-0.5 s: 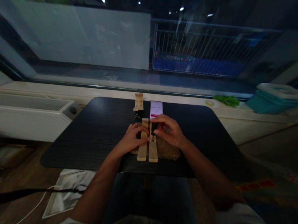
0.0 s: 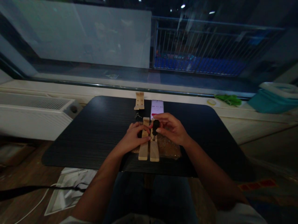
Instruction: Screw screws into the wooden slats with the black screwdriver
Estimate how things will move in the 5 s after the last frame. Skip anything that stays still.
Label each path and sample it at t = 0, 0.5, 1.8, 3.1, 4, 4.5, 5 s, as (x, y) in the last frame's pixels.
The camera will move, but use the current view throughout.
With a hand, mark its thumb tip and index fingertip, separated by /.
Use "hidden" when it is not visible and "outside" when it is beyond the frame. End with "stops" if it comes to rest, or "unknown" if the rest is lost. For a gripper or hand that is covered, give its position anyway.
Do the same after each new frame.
right hand: (155, 131)/(151, 119) (154, 131)/(155, 118) (157, 129)/(152, 120) (160, 128)/(157, 119) stops

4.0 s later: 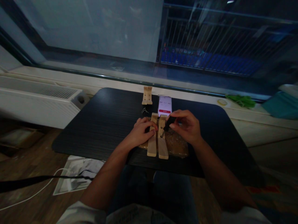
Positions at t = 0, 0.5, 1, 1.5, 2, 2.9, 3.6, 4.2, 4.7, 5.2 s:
right hand: (169, 126)/(170, 116) (169, 126)/(170, 116) (166, 127)/(170, 116) (169, 126)/(165, 117) (166, 129)/(165, 120) (168, 126)/(165, 117) (165, 127)/(168, 118) (167, 127)/(163, 118) (168, 126)/(165, 117) (165, 126)/(167, 116)

